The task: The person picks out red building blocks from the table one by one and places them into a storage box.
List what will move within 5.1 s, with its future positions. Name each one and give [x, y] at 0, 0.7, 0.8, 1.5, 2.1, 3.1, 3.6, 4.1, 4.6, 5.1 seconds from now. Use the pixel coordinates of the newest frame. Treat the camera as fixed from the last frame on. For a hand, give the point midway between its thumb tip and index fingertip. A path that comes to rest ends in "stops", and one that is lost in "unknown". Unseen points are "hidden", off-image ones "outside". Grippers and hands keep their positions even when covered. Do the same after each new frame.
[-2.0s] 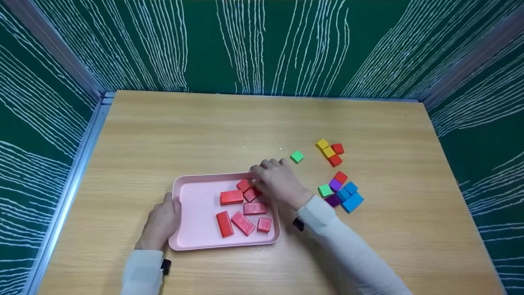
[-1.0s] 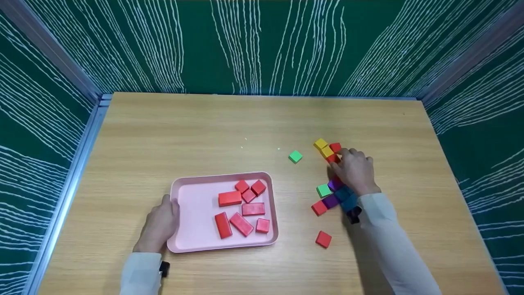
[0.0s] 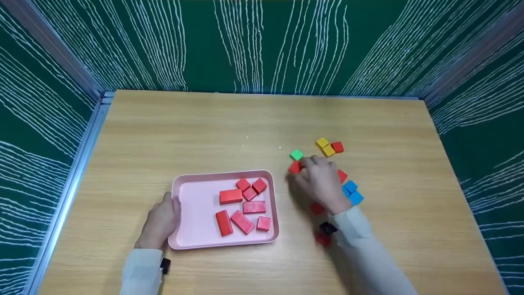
small red cube block: [295, 168] [221, 191] [218, 192] [209, 204] stops
small red cube block: [337, 147] [337, 147] [337, 147] [337, 147] [337, 147] [337, 148] [337, 147] [337, 148] [303, 152] [236, 178]
right hand: [308, 168] [235, 189] [230, 192] [223, 200] [242, 177] [341, 146] [345, 145] [346, 147] [311, 152] [244, 178]

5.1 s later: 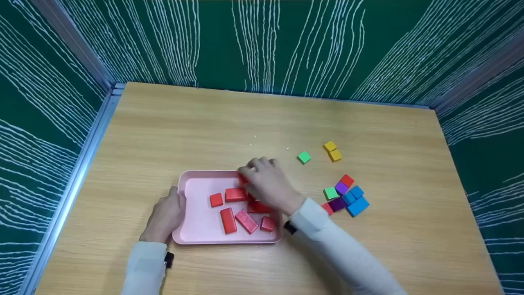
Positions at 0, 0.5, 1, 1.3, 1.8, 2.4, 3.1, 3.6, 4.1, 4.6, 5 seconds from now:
small red cube block: [242, 177] [208, 213] [208, 220] [209, 220] [212, 217] stops
small red cube block: [346, 180] [346, 180] [346, 180] [346, 180] [346, 180] [346, 181] [346, 182] [343, 179] [299, 166] [236, 176] [216, 184]
right hand: [251, 177] [216, 209] [220, 215] [222, 214] [255, 198] [345, 177] [354, 184] [351, 179] [307, 169] [242, 178] [225, 182]

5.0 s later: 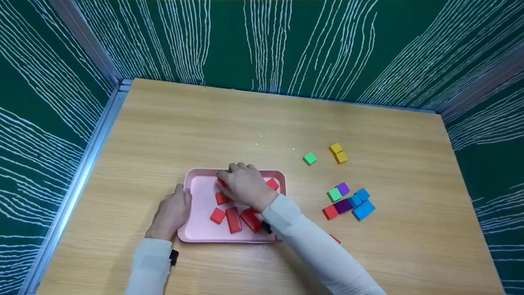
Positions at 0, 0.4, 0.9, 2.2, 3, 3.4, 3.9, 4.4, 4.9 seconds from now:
small red cube block: [330, 211] [330, 211] [330, 211] [331, 210] [323, 209] [284, 199] [218, 217] [208, 230] [210, 231]
right hand: [231, 181] [234, 184] [238, 183] [337, 203] [330, 210] [290, 201] [230, 216] [216, 229] [218, 226]

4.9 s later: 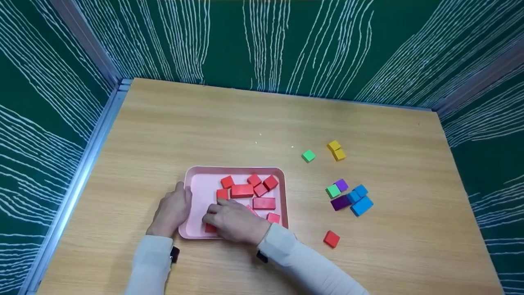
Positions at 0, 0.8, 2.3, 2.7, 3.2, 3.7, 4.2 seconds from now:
small red cube block: [332, 239] hidden [330, 236] [303, 216] [262, 196] [216, 192] [202, 201]
right hand: [218, 223] [294, 206] [338, 235] [311, 215] [270, 198] [225, 192] [213, 199]

